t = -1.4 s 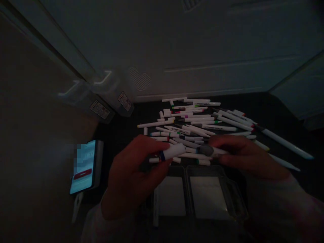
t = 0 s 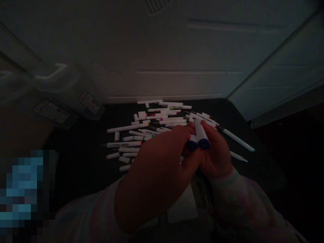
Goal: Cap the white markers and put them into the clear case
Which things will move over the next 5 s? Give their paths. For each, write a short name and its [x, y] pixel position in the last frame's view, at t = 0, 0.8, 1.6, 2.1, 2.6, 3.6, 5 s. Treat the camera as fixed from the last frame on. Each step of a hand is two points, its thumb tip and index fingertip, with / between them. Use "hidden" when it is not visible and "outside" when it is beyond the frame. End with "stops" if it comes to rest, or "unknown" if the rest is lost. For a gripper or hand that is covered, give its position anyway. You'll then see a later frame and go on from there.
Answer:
white marker with blue end: [201, 133] [178, 139] [175, 146] [174, 147] [177, 134] [215, 169] [207, 161]
white cap with blue end: [192, 142] [125, 136] [120, 137] [125, 137] [107, 146] [112, 173] hidden
left hand: [196, 149]/[195, 143] [125, 136]/[124, 132] [120, 138]/[121, 132] [125, 139]/[125, 132] [109, 152]/[104, 145] [109, 167]/[110, 163] [124, 136]/[127, 132]
right hand: [199, 122]/[192, 128] [177, 132]/[166, 137] [170, 147]/[166, 149] [169, 147]/[166, 151] [173, 137]/[171, 136] [221, 178]/[216, 169] [213, 169]/[211, 162]

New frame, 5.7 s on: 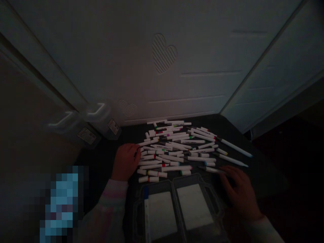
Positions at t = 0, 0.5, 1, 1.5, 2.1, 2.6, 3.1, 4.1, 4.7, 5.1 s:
white marker with pink tip: hidden hidden hidden hidden [187, 113] [252, 180] [223, 168] [207, 169] [207, 165] [226, 140]
left hand: [139, 150]/[140, 148] [130, 148]/[131, 146] [128, 148]/[130, 146] [125, 147]/[128, 146] [124, 147]/[126, 145] [131, 148]/[132, 145] [117, 183]/[118, 176] [134, 182]/[134, 181] [131, 177]/[129, 178] [128, 154]/[128, 162]
right hand: [220, 175]/[219, 170] [219, 159]/[215, 154] [173, 131]/[174, 128] [173, 133]/[173, 130] [190, 124]/[189, 123] [243, 186]/[242, 185] [215, 175]/[216, 175] [207, 176]/[203, 170] [212, 173]/[205, 171] [223, 148]/[224, 144]

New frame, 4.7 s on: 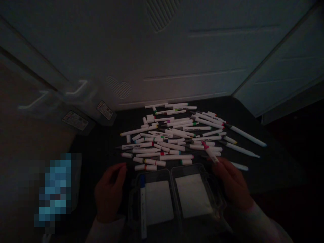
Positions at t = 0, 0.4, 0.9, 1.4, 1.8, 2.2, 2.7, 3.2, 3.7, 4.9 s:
white marker with pink tip: [212, 155] [244, 129] [245, 156] [217, 153] [218, 153] [218, 154] [215, 152] [215, 154] [212, 154] [247, 208]
left hand: [125, 166]/[124, 166] [117, 143]/[120, 151] [132, 146]/[132, 150] [138, 149]/[137, 151] [137, 149]/[137, 151] [138, 149]/[138, 152] [141, 148]/[139, 151] [140, 149]/[139, 151] [141, 148]/[139, 152] [138, 148]/[138, 152]
right hand: [216, 165]/[208, 161] [238, 138]/[240, 133] [242, 159]/[230, 155] [214, 156]/[211, 150] [213, 155]/[212, 149] [214, 156]/[212, 150] [214, 157]/[212, 152] [211, 156]/[214, 155] [209, 158]/[210, 154] [235, 218]/[275, 238]

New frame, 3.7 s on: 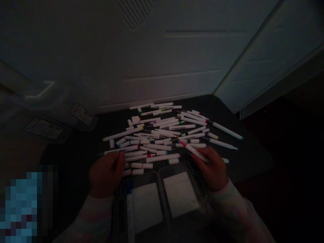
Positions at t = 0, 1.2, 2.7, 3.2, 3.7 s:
white marker with pink tip: [195, 153] [219, 204] [234, 154] [278, 182] hidden
right hand: [193, 156]/[194, 152] [212, 215]/[241, 231] [249, 160]/[235, 158] [310, 195]/[280, 180] unknown

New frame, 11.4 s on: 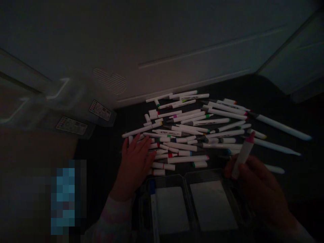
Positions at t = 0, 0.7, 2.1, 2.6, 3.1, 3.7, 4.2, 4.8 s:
white marker with pink tip: [243, 156] [243, 156] [239, 157] [240, 159] [238, 159] [238, 159] [237, 160] [244, 160]
left hand: [153, 152]/[153, 141] [156, 153]/[156, 140] [147, 119]/[154, 116] [160, 96]/[161, 99] [144, 108]/[145, 111] [174, 98]/[171, 100] [179, 98]/[175, 101] [175, 106]/[169, 107]
right hand: [240, 164]/[233, 164] [239, 165]/[234, 164] [236, 165]/[228, 164] [242, 163]/[226, 163] [240, 164]/[225, 164] [242, 165]/[224, 166] [240, 164]/[224, 166] [250, 165]/[227, 163]

